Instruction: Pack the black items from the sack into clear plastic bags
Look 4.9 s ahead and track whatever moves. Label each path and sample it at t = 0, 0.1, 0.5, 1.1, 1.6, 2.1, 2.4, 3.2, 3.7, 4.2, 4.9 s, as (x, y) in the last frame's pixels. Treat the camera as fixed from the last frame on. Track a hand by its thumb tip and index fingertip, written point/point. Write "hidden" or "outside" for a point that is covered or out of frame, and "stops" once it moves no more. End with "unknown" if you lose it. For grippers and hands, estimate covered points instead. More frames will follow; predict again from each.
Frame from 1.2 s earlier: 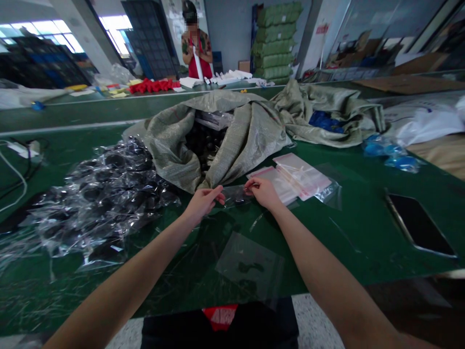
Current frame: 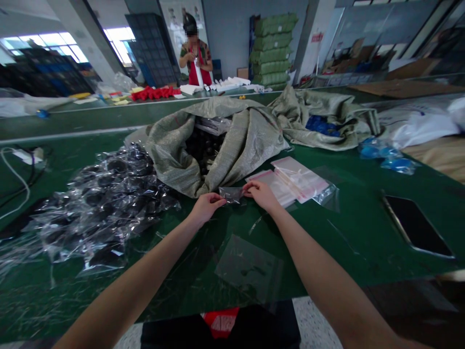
black item in clear plastic bag: (232, 195) (232, 194) (232, 196) (229, 189) (226, 187) (227, 187) (226, 188) (226, 187) (227, 186) (227, 184) hidden
left hand: (228, 200)/(225, 202) (227, 200)/(224, 202) (227, 201)/(223, 202) (223, 193)/(219, 196) (221, 193)/(217, 193) (230, 195)/(221, 193) (231, 196)/(221, 194) (230, 193)/(223, 195) (231, 193)/(226, 194) (230, 194)/(222, 195) unknown
right hand: (248, 190)/(244, 190) (246, 185)/(245, 189) (241, 195)/(244, 193) (239, 188)/(244, 185) (238, 191)/(240, 189) (236, 195)/(238, 188) (236, 197)/(237, 188) (237, 190)/(239, 185) (236, 193)/(238, 184) (238, 191)/(240, 185) (244, 186)/(244, 187)

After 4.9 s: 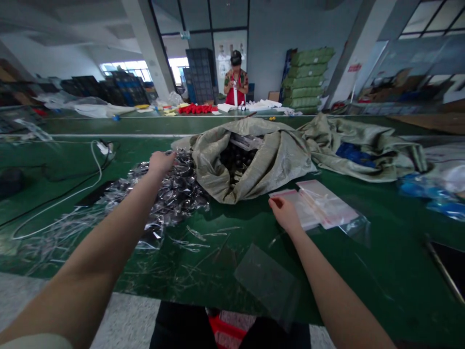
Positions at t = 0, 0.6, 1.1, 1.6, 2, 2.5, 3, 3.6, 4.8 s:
clear self-seal plastic bag: hidden (288, 202) (287, 205) (264, 205) (265, 200) (259, 199) (260, 197) (264, 191) (257, 188)
right hand: (270, 200)/(269, 201) (286, 204)/(288, 208) (288, 196)/(291, 201) (274, 195)/(275, 196) (267, 192)/(266, 192) (266, 189)/(259, 188) (263, 195)/(260, 196) (269, 198)/(271, 210) (262, 203)/(266, 194)

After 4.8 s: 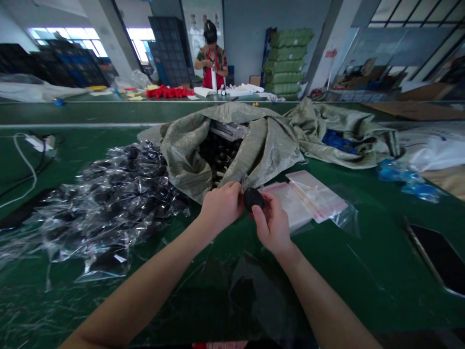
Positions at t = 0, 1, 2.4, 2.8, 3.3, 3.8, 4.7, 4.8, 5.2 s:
round black item: (253, 199) (256, 198) (247, 189) (244, 194) hidden hidden (239, 203) (239, 203) (235, 207)
clear self-seal plastic bag: (246, 188) (250, 187) (249, 187) (248, 187) (247, 190) (241, 198) (237, 201) stops
left hand: (241, 197)/(238, 197) (246, 196)/(242, 200) (240, 186)/(238, 195) (235, 179)/(236, 188) (234, 185)/(235, 196) (229, 196)/(230, 208) (237, 188)/(233, 195) stops
right hand: (254, 209)/(257, 196) (253, 202)/(259, 192) (260, 183)/(264, 175) (263, 173)/(256, 160) (258, 183)/(251, 169) (253, 191)/(247, 179) (238, 208)/(247, 207) (240, 206)/(244, 204) (242, 206)/(243, 206)

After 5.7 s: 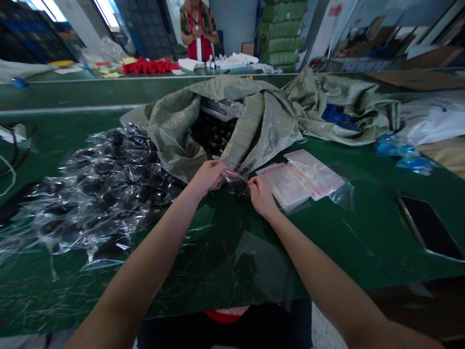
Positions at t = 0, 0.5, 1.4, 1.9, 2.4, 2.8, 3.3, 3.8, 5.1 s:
round black item: (238, 186) (234, 189) (239, 191) (242, 189) (237, 190) (237, 189) (247, 194) (247, 197) (261, 193)
clear self-seal plastic bag: (235, 182) (235, 185) (239, 187) (241, 183) (238, 184) (237, 184) (248, 190) (248, 194) (262, 188)
right hand: (249, 183)/(249, 186) (242, 182)/(245, 182) (253, 179)/(252, 182) (259, 173)/(256, 178) (255, 178)/(253, 177) (253, 179)/(252, 178) (251, 181)/(249, 179) (252, 182)/(246, 181) (275, 168)/(273, 170)

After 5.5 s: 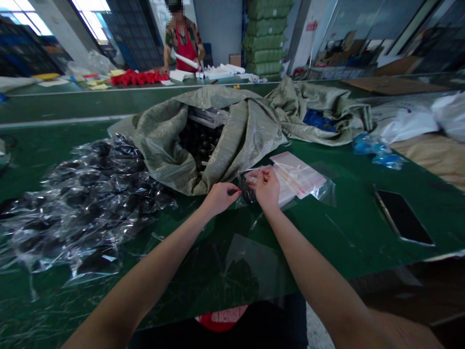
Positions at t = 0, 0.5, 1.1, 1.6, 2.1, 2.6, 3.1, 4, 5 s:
round black item: (248, 195) (248, 194) (240, 189) (238, 188) (238, 185) (239, 186) (239, 187) (239, 186) (240, 179)
clear self-seal plastic bag: (248, 189) (248, 187) (240, 184) (238, 182) (238, 181) (238, 184) (238, 186) (239, 185) (240, 178)
left hand: (241, 193)/(241, 194) (242, 194)/(242, 195) (229, 185)/(230, 186) (227, 184)/(227, 185) unknown
right hand: (259, 170)/(258, 172) (260, 171)/(260, 172) (254, 171)/(252, 177) (245, 184)/(247, 183) (249, 182)/(252, 183) (250, 182)/(250, 178) (256, 184)/(249, 184) (251, 185)/(248, 180) (247, 178)/(247, 171)

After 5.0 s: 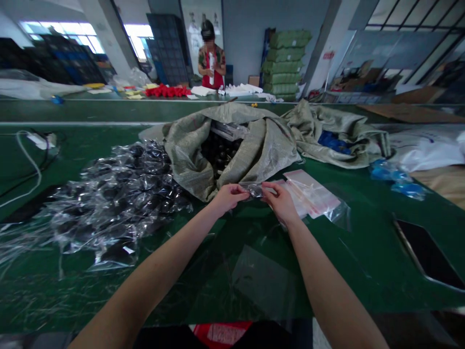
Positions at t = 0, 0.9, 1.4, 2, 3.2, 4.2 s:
round black item: hidden hidden hidden (237, 204) (249, 198) (243, 195)
clear self-seal plastic bag: hidden (283, 196) (283, 196) (276, 200) (263, 194) (258, 191)
left hand: (251, 195)/(244, 196) (178, 146)/(174, 147) unknown
right hand: (262, 191)/(262, 185) (260, 193)/(258, 192) (276, 198)/(278, 200) (275, 185)/(275, 188) (262, 188)/(257, 187) (265, 195)/(272, 209)

